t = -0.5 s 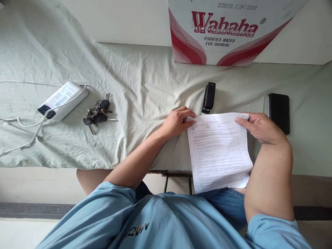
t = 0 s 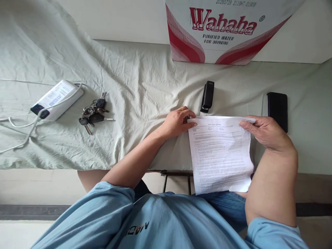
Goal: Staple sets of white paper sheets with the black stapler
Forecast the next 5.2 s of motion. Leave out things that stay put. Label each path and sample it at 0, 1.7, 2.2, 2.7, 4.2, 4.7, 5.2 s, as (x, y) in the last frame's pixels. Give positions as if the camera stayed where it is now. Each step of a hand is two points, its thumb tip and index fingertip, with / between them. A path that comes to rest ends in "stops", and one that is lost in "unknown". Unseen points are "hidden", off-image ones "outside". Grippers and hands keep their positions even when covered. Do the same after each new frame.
stack of white printed paper sheets: (221, 154) (218, 110) (228, 102) (233, 106) (220, 145) (218, 147) (222, 138)
left hand: (193, 124)/(193, 119) (178, 98)/(172, 105) (181, 103)/(177, 109) (183, 110)/(178, 109) (190, 103)/(203, 95) (192, 105)/(209, 101) (200, 85)/(195, 110)
right hand: (234, 125)/(238, 129) (241, 124)/(249, 120) (254, 123)/(268, 99) (238, 126)/(240, 109) (234, 111)/(237, 115) (232, 119)/(237, 117) (236, 113)/(244, 110)

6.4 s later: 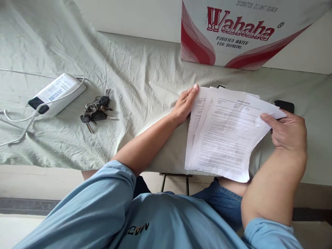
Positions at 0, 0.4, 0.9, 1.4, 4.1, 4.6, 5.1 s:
stack of white printed paper sheets: (226, 133) (225, 133) (224, 134) (221, 94) (243, 102) (244, 95) (247, 97)
left hand: (197, 78)/(202, 99) (210, 92)/(206, 104) (215, 99)/(207, 107) (181, 69)/(188, 77) (195, 103)/(192, 93) unknown
right hand: (256, 115)/(263, 111) (252, 111)/(262, 107) (251, 106)/(264, 107) (243, 134)/(245, 123) (255, 129)/(273, 105) (262, 123)/(270, 109) unknown

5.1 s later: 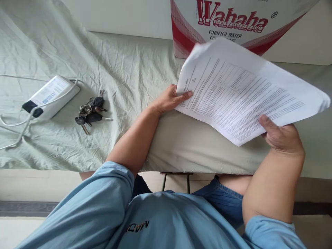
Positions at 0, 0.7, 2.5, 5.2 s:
stack of white printed paper sheets: (243, 92) (218, 142) (221, 147) (223, 137)
left hand: (194, 94)/(189, 98) (201, 126)/(191, 123) (209, 120)/(196, 120) (209, 107)/(200, 105)

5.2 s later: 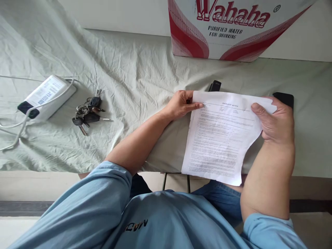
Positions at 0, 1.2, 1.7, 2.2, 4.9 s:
stack of white printed paper sheets: (223, 136) (228, 130) (222, 133) (216, 78) hidden
left hand: (209, 107)/(200, 105) (205, 93)/(192, 105) (208, 103)/(197, 105) (174, 65)/(177, 68) unknown
right hand: (246, 105)/(252, 104) (259, 99)/(268, 99) (246, 102)/(255, 100) (245, 125)/(246, 121) (269, 124)/(260, 110)

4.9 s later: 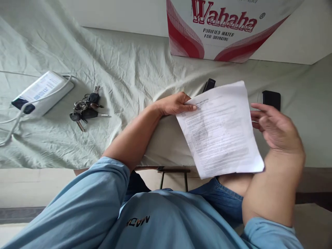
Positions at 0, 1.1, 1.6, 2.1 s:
right hand: (258, 116)/(251, 105) (235, 114)/(248, 123) (234, 116)/(244, 124) (240, 117)/(250, 124)

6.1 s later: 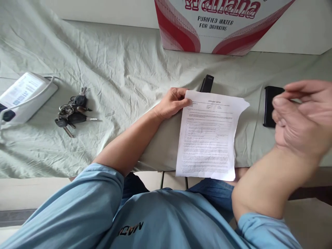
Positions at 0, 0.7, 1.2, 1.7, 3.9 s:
stack of white printed paper sheets: (209, 136) (216, 131) (218, 103) (239, 66) (230, 109)
left hand: (198, 103)/(191, 104) (200, 105)/(185, 102) (181, 74)/(179, 82) (176, 71)/(175, 72) unknown
right hand: (272, 97)/(280, 94) (243, 103)/(251, 106) (238, 127)/(240, 115) (258, 111)/(250, 93) (246, 124)/(250, 114)

